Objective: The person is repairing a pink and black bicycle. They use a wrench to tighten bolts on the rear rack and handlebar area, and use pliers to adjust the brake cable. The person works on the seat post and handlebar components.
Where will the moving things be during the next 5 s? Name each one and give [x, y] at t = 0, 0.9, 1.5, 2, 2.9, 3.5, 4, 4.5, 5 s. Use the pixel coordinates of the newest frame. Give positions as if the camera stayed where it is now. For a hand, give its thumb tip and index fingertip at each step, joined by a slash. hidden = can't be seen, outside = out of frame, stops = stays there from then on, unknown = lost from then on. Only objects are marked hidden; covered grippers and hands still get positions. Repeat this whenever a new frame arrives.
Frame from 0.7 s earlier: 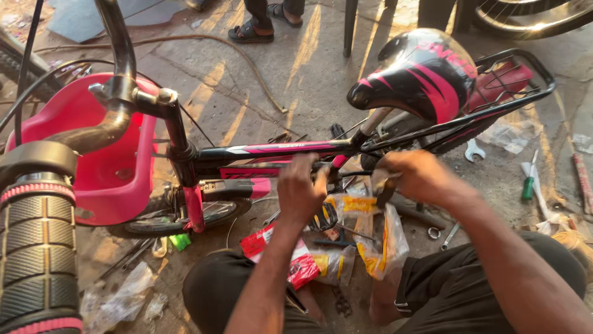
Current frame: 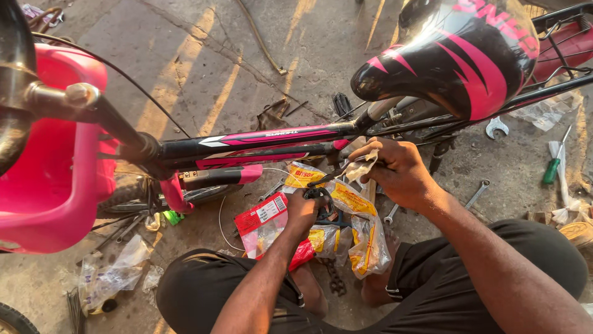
long metal wrench: [335, 173] [341, 169] [310, 186] [306, 192] [348, 169] [316, 169] [322, 166] [265, 182] [246, 192]
beige rag: [360, 167] [382, 147] hidden hidden [383, 142] [344, 158] [314, 169] [285, 178] [258, 188]
black bicycle pedal: [321, 202] [327, 198] [329, 194] [338, 196] [329, 198] [321, 205] [327, 205] [326, 201] [326, 198]
left hand: [326, 198]/[320, 193] [335, 194]/[328, 187] [333, 198]/[320, 195] [332, 202]/[328, 207] [338, 194]/[334, 195] [333, 196]/[331, 199] [335, 201]/[334, 201] stops
right hand: [364, 169]/[353, 161] [375, 158]/[367, 148] [268, 211]/[254, 203] [263, 216]/[264, 212] [382, 150]/[378, 152] [319, 178]/[323, 171] [317, 173]/[324, 167] [279, 197]/[271, 182] [265, 203]/[254, 187]

